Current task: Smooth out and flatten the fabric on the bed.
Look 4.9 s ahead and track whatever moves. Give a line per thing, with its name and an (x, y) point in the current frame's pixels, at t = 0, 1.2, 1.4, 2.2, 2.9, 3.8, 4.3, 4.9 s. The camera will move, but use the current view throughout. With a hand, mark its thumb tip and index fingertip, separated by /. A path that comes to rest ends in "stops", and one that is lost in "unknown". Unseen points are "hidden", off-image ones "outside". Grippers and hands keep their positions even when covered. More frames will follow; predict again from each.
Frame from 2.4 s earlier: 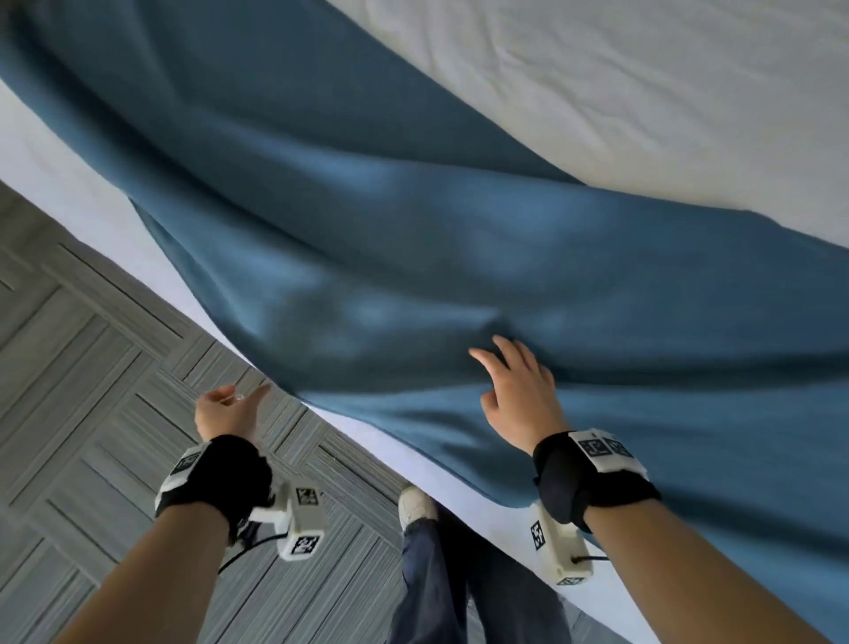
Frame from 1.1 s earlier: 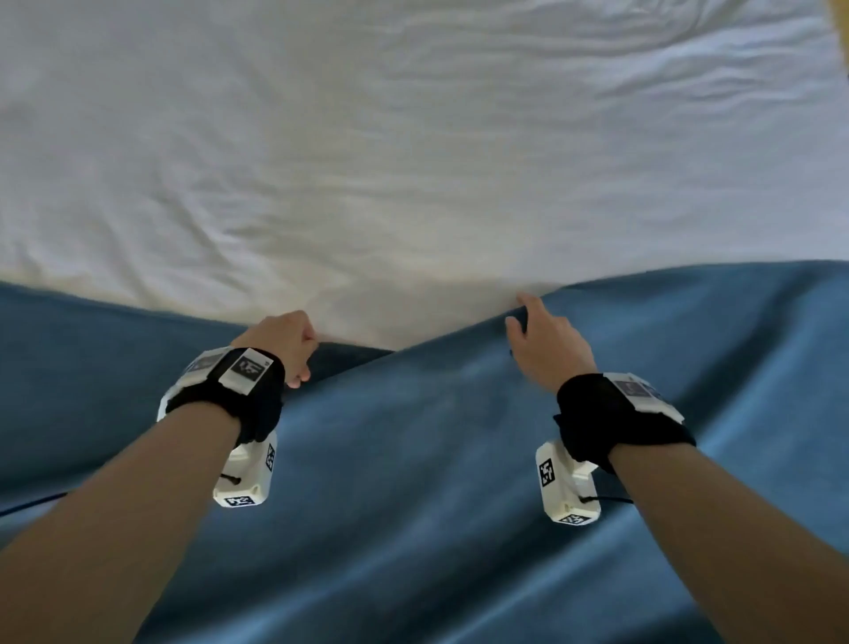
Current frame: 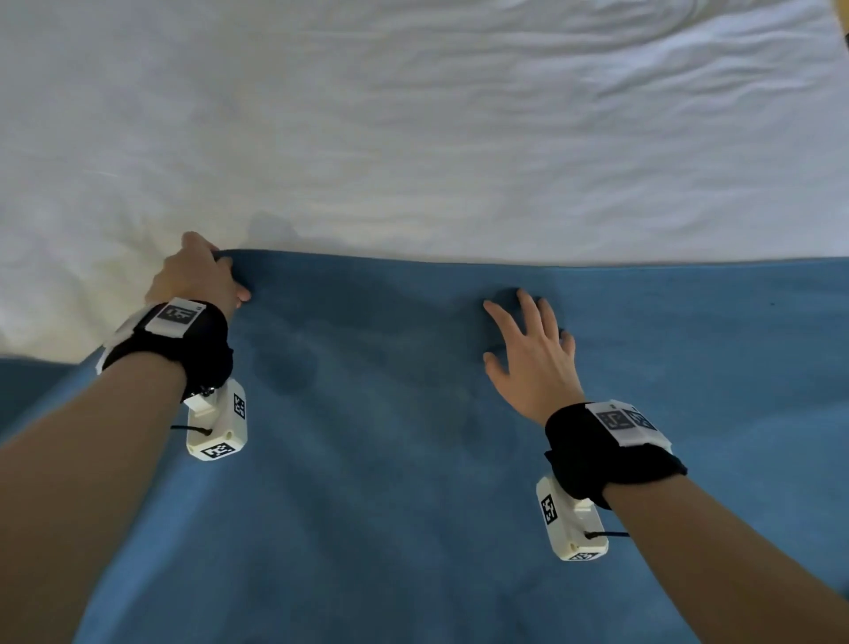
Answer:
blue fabric bed runner: (424, 445) (407, 561) (413, 566) (336, 603) (224, 632) (159, 530) (152, 491) (134, 465)
left hand: (222, 261)/(216, 261) outside/(274, 630) outside outside outside outside (8, 367)/outside outside
right hand: (490, 352)/(493, 303) outside outside outside outside (183, 471)/(182, 410) (172, 401)/(176, 345) (147, 389)/(163, 335)

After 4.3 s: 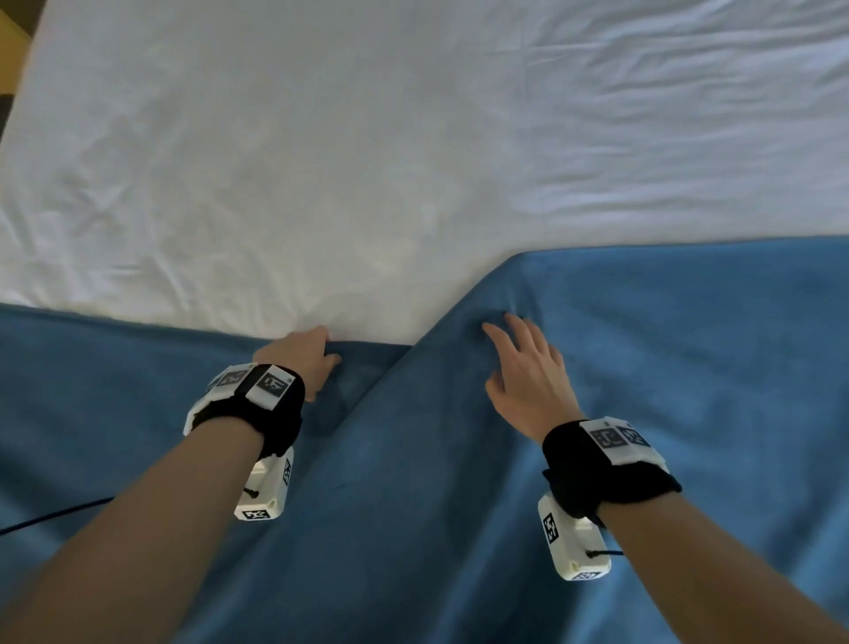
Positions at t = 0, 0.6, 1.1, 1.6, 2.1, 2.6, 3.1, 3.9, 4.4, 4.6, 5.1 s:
blue fabric bed runner: (491, 458) (458, 434) (422, 469) (403, 555) (367, 596) (270, 616) outside outside outside outside outside
left hand: (336, 352)/(321, 351) (260, 313)/(257, 264) (261, 424)/(268, 370) outside/(220, 575) outside outside outside outside outside outside outside
right hand: (499, 374)/(489, 324) (462, 367)/(466, 318) (422, 452)/(417, 403) outside/(365, 608) outside outside outside outside outside outside outside

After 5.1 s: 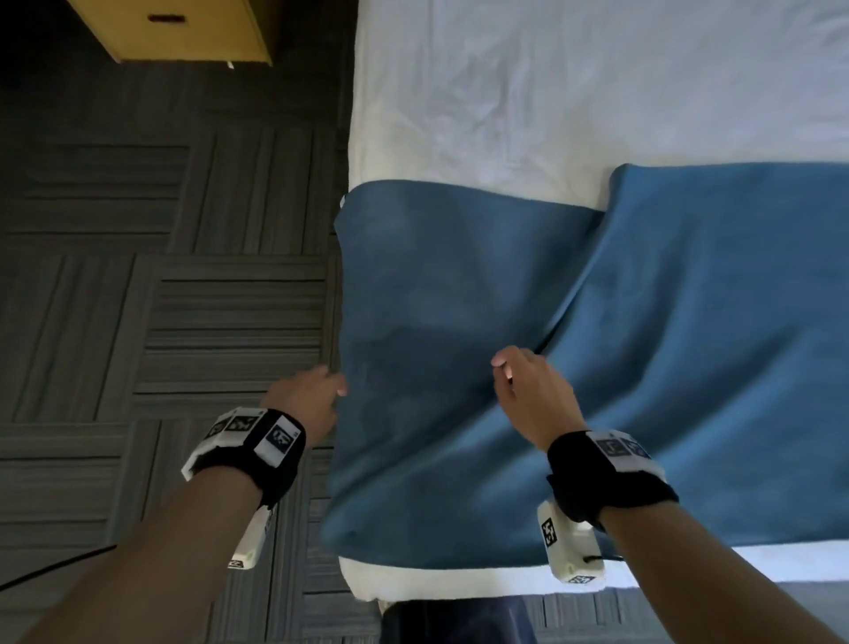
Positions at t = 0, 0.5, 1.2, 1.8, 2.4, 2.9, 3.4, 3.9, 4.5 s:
blue fabric bed runner: (610, 365) (624, 318) (599, 284) (600, 281) (635, 331) (581, 331) (558, 321) (557, 303) (570, 309)
left hand: (331, 407)/(344, 391) (411, 273)/(420, 257) (417, 182)/(410, 183) (377, 230)/(384, 200) (372, 253)/(394, 212) (352, 268)/(381, 246) (397, 213)/(424, 180) (422, 174)/(412, 168) (376, 179)/(377, 170)
right hand: (502, 370)/(496, 366) (577, 266)/(584, 227) (570, 243)/(594, 204) (499, 302)/(500, 271) (429, 444)/(467, 412) (391, 522)/(440, 509) (411, 529)/(411, 567) (398, 522)/(384, 532) (381, 496)/(368, 517)

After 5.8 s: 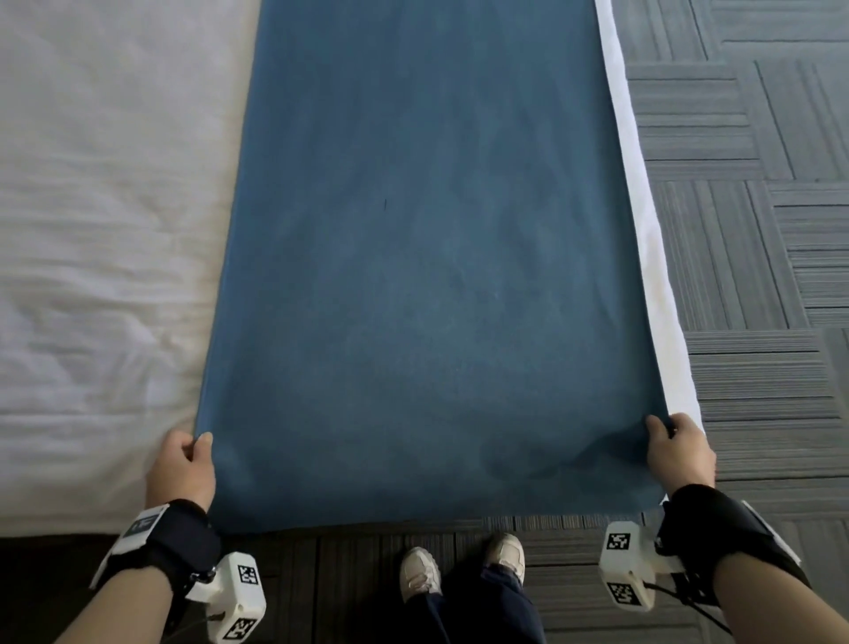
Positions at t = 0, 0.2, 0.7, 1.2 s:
blue fabric bed runner: (431, 239) (428, 234) (439, 212) (438, 163)
left hand: (203, 436)/(201, 452) (209, 429)/(206, 445) (207, 367)/(201, 381) (393, 228)/(391, 184)
right hand: (651, 418)/(654, 432) (645, 411)/(649, 423) (639, 339)/(647, 344) (465, 228)/(460, 182)

